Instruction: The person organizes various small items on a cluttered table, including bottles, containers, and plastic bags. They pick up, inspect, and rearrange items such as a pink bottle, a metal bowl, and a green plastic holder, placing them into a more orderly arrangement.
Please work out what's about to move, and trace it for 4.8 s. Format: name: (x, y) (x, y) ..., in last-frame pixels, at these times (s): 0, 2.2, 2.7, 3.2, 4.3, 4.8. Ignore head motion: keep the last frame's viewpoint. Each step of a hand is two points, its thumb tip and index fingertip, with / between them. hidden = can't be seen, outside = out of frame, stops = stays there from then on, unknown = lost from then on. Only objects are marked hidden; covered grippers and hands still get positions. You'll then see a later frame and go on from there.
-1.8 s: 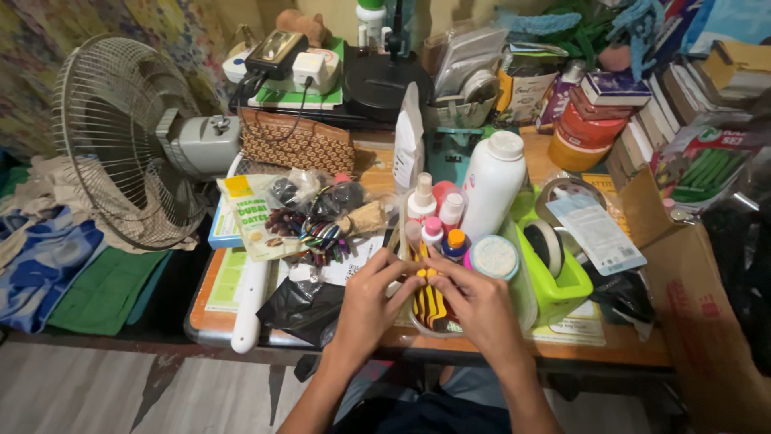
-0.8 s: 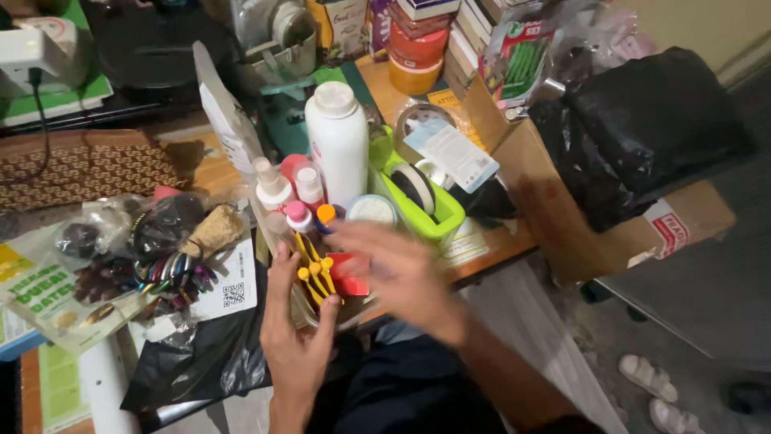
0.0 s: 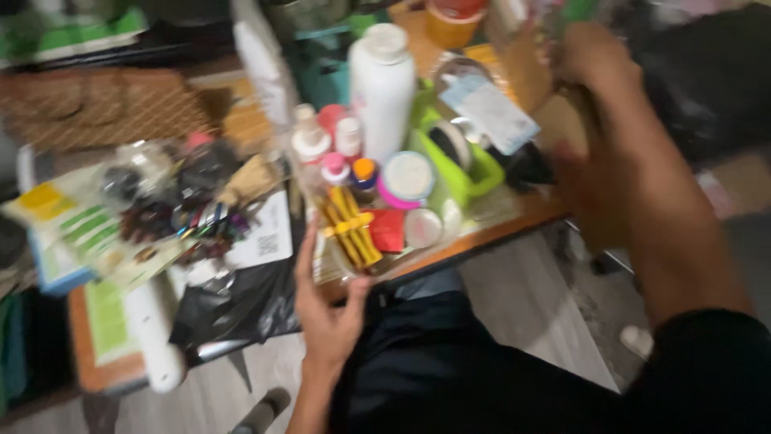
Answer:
bunch of yellow capped sachets: (349, 229) (363, 236) hidden hidden (373, 232) (368, 232)
left hand: (366, 274)/(308, 228) (353, 230)/(357, 210) (407, 207)/(395, 197) (396, 210)/(382, 180) (386, 224)/(368, 187) (386, 226)/(361, 188)

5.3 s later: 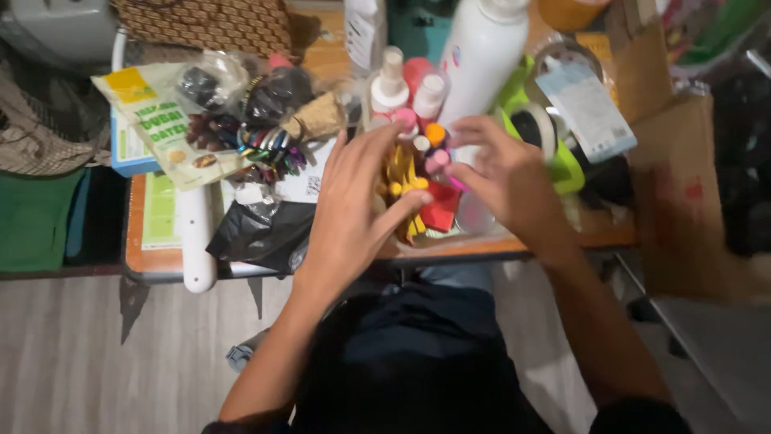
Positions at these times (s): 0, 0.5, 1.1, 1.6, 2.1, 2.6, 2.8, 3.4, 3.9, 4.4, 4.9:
bunch of yellow capped sachets: (406, 193) (399, 196) (399, 196) (399, 196) (402, 182) (392, 188) (395, 185) (401, 176) (418, 208) stops
pink-capped lip gloss tube: (437, 162) (436, 173) (431, 165) (404, 122) (466, 191) (460, 219) (452, 229) (453, 230) (453, 230) (461, 241) (461, 241)
left hand: (428, 202)/(397, 123) (383, 211)/(374, 175) (365, 212)/(364, 183) (356, 209)/(357, 184) (387, 236)/(405, 211) (395, 232)/(405, 217) (396, 230)/(409, 214) (395, 202)/(405, 177) (424, 151)/(427, 137) (423, 135)/(415, 126) (426, 222)/(419, 211)
right hand: (453, 169)/(460, 135) (444, 180)/(447, 157) (431, 167)/(433, 148) (416, 117)/(424, 86) (479, 188)/(481, 163) (471, 224)/(467, 202) (457, 236)/(451, 215) (454, 238)/(450, 218) (462, 228)/(459, 212) (516, 232)/(513, 210) (522, 228)/(519, 205)

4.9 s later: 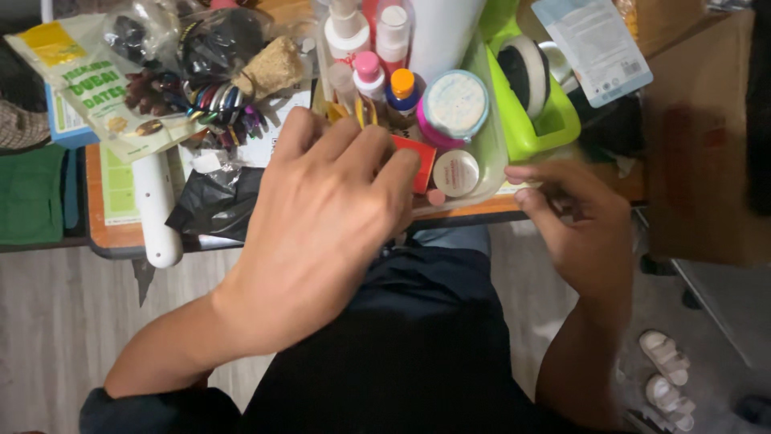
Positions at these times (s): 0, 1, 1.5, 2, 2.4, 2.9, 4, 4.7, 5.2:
large black plastic bag: (759, 127) (759, 127) (759, 127) (759, 127) (759, 127) outside outside stops
left hand: (397, 196)/(387, 184) (458, 236)/(472, 206) (505, 346)/(482, 315) (597, 334)/(581, 305) (684, 115)/(675, 88) (502, 224)/(533, 189) (537, 239)/(556, 223) (537, 239)/(553, 223) (458, 234)/(462, 221)
right hand: (520, 195)/(518, 169) outside outside outside (728, 27)/(717, 21) outside (735, 49)/(738, 27) outside unknown

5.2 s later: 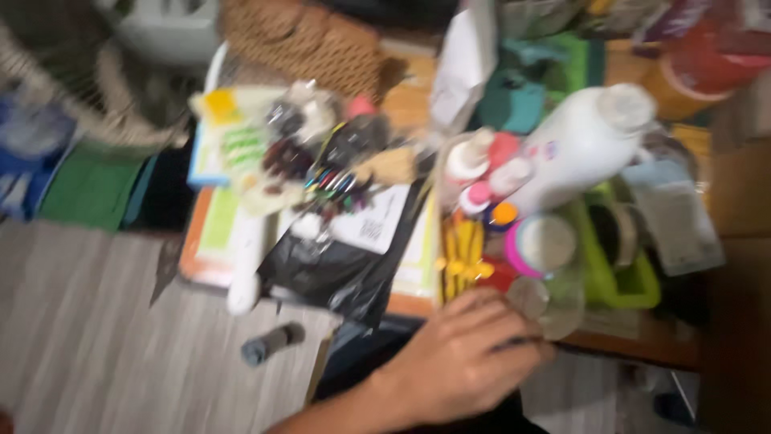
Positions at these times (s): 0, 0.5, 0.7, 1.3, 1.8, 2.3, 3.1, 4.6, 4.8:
small jar with orange lid: hidden hidden hidden hidden hidden (551, 308) (532, 295) (525, 296) (534, 296)
Dubai dates pouch: (251, 151) (251, 151) (246, 164) (272, 97) (281, 118) (245, 150) stops
left hand: (531, 363)/(541, 353) (263, 240)/(225, 215) (269, 200)/(248, 172) (314, 152)/(308, 133) (243, 200)/(215, 165) (432, 363)/(428, 338) (443, 327)/(449, 317) (490, 334)/(491, 313) (494, 334)/(499, 313)

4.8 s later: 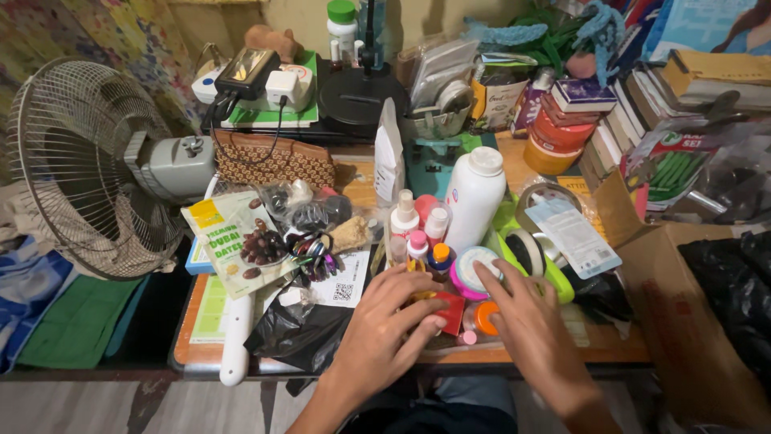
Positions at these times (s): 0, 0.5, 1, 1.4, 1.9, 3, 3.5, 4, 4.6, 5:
left hand: (440, 322)/(440, 304) (443, 317)/(446, 300) (443, 316)/(445, 300) (437, 320)/(435, 291) (455, 348)/(403, 278) (463, 349)/(420, 270) (460, 346)/(420, 266) (460, 338)/(420, 265) (464, 346)/(425, 273) (465, 348)/(431, 272)
right hand: (495, 319)/(481, 267) (494, 319)/(473, 272) (491, 318)/(477, 270) (491, 307)/(487, 266) (561, 193)/(559, 178) (550, 110)/(560, 75) (548, 113)/(556, 75) (492, 147)/(490, 140) (561, 128)/(566, 124) (504, 79)/(504, 71)

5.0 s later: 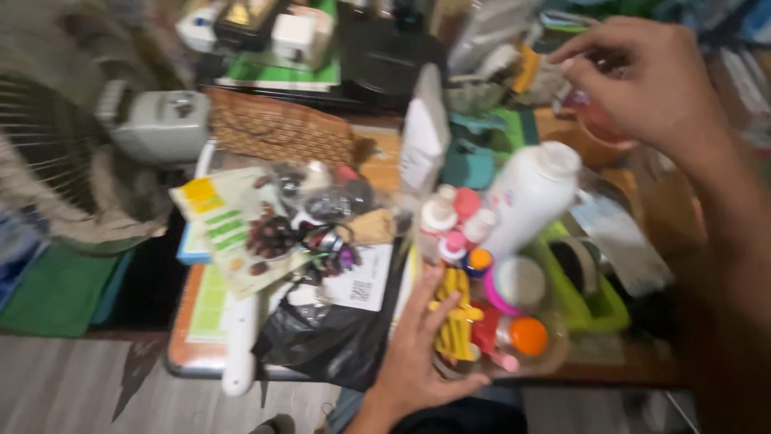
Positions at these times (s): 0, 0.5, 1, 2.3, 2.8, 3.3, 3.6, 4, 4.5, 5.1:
dark red nail polish with white cap: hidden hidden hidden hidden (470, 299) (398, 329) (432, 336) (415, 346) (380, 342) (381, 346)
pale pink nail polish with white cap: hidden hidden hidden hidden (498, 289) (485, 307) (488, 306) (472, 292) (442, 272) (446, 265)
left hand: (485, 377)/(455, 294) (476, 373)/(456, 299) (446, 335)/(454, 310) (461, 374)/(417, 292) (474, 315)/(465, 274) (425, 356)/(409, 301) (455, 360)/(448, 323) (437, 362)/(418, 340) (406, 357)/(400, 331) (406, 367)/(396, 330)
right hand: (567, 68)/(567, 56) outside (363, 5)/outside (503, 263)/(491, 239) (502, 317)/(485, 278) (511, 315)/(506, 295) (509, 315)/(503, 294) (489, 302)/(483, 280) (451, 289)/(442, 268) (463, 283)/(445, 264)

